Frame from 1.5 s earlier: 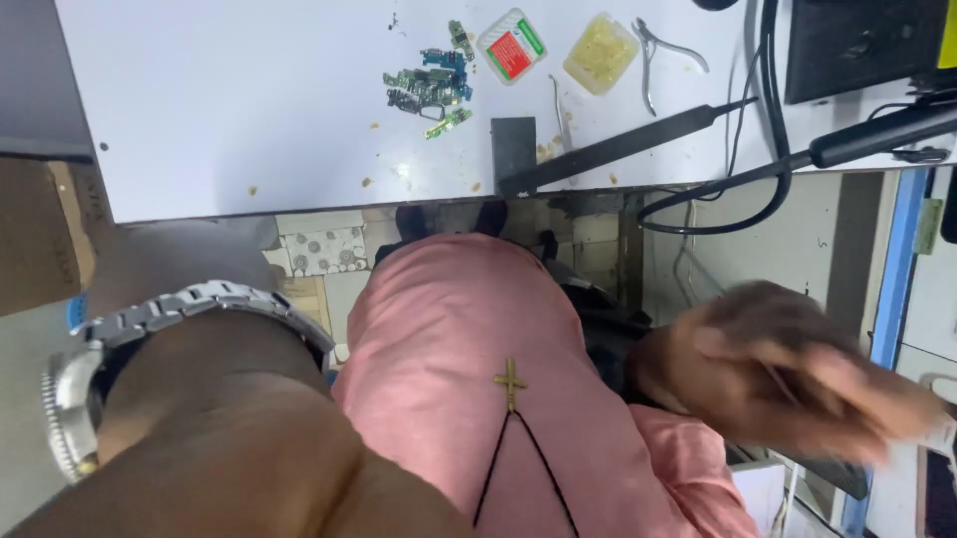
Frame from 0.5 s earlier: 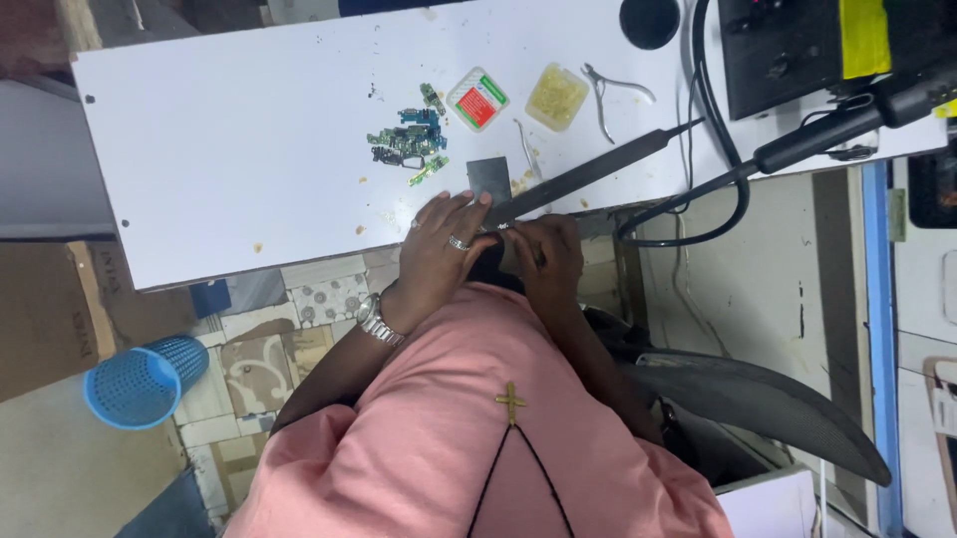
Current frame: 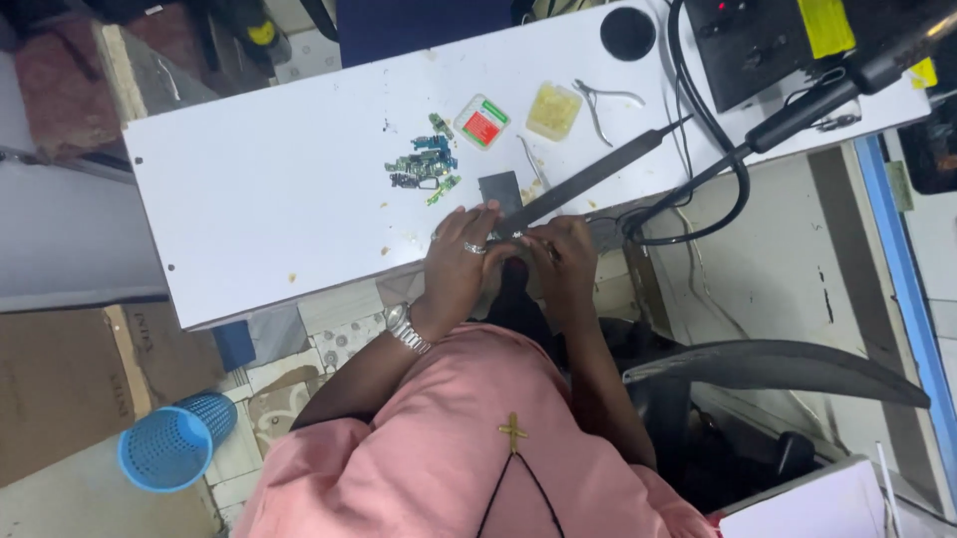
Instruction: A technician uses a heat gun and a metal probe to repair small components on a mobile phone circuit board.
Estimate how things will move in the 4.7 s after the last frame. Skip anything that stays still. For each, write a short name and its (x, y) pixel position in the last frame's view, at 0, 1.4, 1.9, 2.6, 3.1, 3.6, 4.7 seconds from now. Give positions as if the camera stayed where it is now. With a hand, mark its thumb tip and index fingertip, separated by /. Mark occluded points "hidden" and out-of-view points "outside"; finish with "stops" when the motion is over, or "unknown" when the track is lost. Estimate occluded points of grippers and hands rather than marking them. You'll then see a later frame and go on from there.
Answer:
black hot air gun: (845, 90) (835, 94) (830, 130) (502, 313) (502, 301) (503, 274) (501, 266)
long straight metal tweezers: hidden (557, 284) (519, 263) (534, 296) (569, 278) (583, 295) (545, 254)
left hand: (515, 246)/(498, 204) (535, 299)/(551, 274) (509, 294)/(530, 287) (521, 329)/(523, 299) (514, 314)/(515, 284) (515, 291)/(507, 278) (512, 282)/(509, 266)
right hand: (525, 235)/(530, 231) (786, 135)/(807, 148) (748, 154)/(734, 153) (533, 321)/(530, 276) (598, 289)/(588, 263) (587, 303)/(603, 267) (530, 252)/(533, 241)

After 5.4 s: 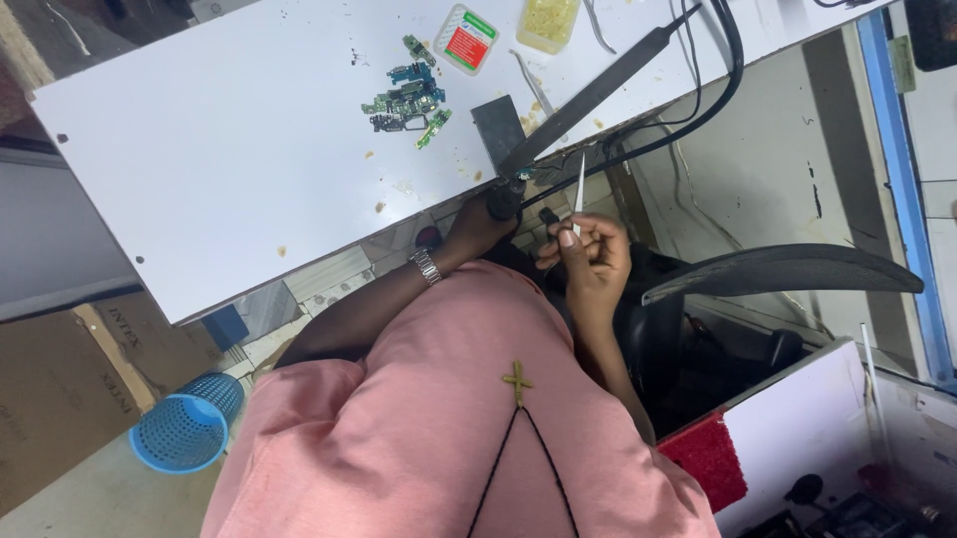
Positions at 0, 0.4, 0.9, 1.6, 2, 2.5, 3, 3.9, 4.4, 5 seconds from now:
long straight metal tweezers: (580, 194) (579, 220) (572, 272) (539, 251) stops
right hand: (570, 237)/(578, 215) (559, 276)/(586, 209) (552, 257)/(565, 245) (522, 246)/(536, 248) (520, 248)/(535, 255) (523, 251)/(539, 257) (521, 246)/(536, 253) (521, 247)/(536, 249) stops

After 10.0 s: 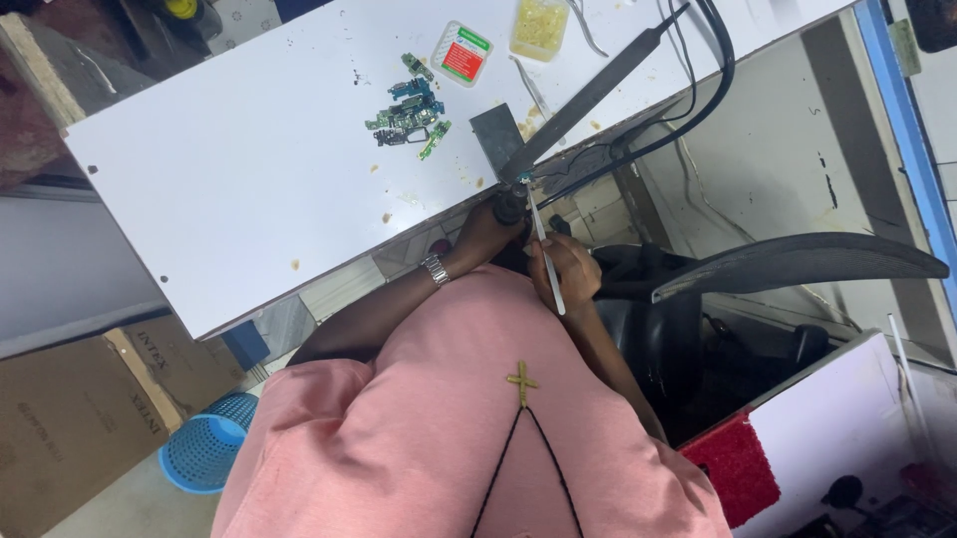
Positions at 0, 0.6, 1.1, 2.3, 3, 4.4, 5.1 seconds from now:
black hot air gun: (510, 203) (510, 204) (509, 204) (510, 210) (517, 224) (456, 270) (428, 276)
long straight metal tweezers: (546, 251) (546, 252) (546, 251) (573, 248) (644, 217) (592, 200) (560, 177)
tiny silver board component: (525, 179) (525, 179) (525, 179) (557, 176) (606, 157) (556, 167) (508, 145)
left hand: (528, 222)/(517, 210) (526, 223)/(515, 213) (528, 222)/(517, 212) (530, 230)/(517, 213) (538, 247)/(527, 220) (501, 272)/(501, 262) (475, 276)/(472, 267)
right hand: (533, 245)/(538, 241) (530, 245)/(540, 242) (534, 242)/(538, 239) (565, 240)/(567, 243) (657, 220)/(656, 224) (609, 203)/(606, 208) (574, 172)/(574, 179)

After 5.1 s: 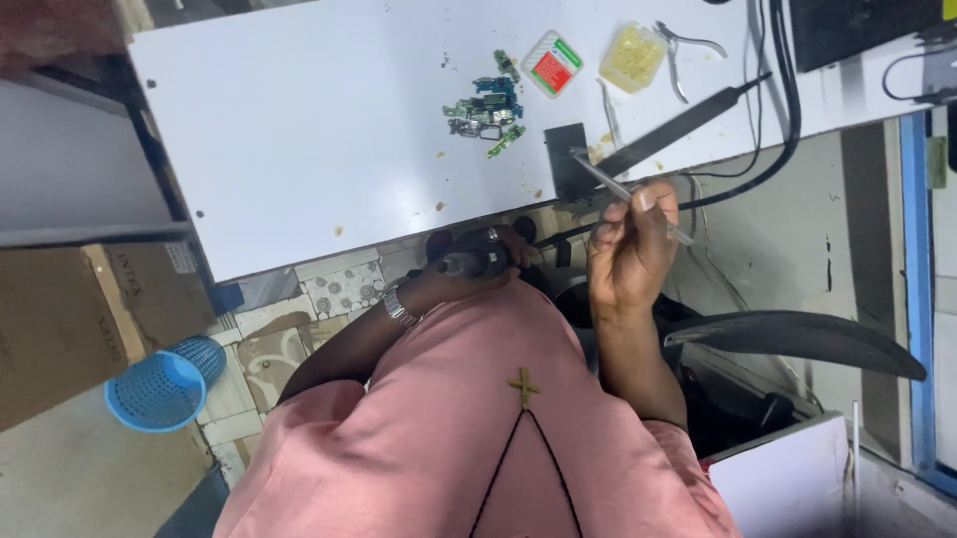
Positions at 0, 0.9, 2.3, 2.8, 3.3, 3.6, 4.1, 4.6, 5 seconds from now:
black hot air gun: (473, 263) (448, 257) (511, 267) (506, 266) (515, 274) (533, 274) (515, 251) (521, 238) (523, 235)
long straight metal tweezers: (631, 197) (407, 193) hidden hidden hidden hidden hidden hidden hidden
soldering iron with white cord: hidden hidden hidden hidden hidden (723, 316) (671, 304) (646, 294) (645, 285)
tiny silver board component: (573, 152) (354, 148) stops
left hand: (518, 274)/(519, 264) (489, 274)/(488, 264) (568, 264)/(567, 254) (563, 266)/(566, 251) (567, 256)/(570, 225) (566, 249)/(559, 173) (562, 247)/(539, 158) (561, 238)/(532, 159) (563, 239)/(532, 159)
right hand: (648, 195)/(645, 202) (392, 196)/(404, 187) unknown

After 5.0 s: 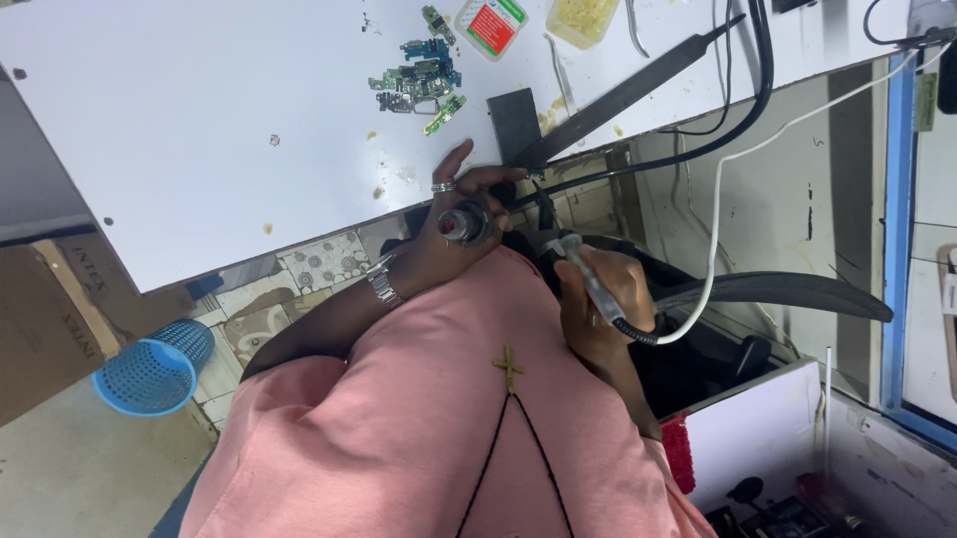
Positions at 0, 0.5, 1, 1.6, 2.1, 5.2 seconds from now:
right hand: (556, 252)/(585, 247) (562, 255)/(584, 254) (563, 262)/(603, 271) (560, 250)/(594, 255) (562, 249)/(596, 251) unknown

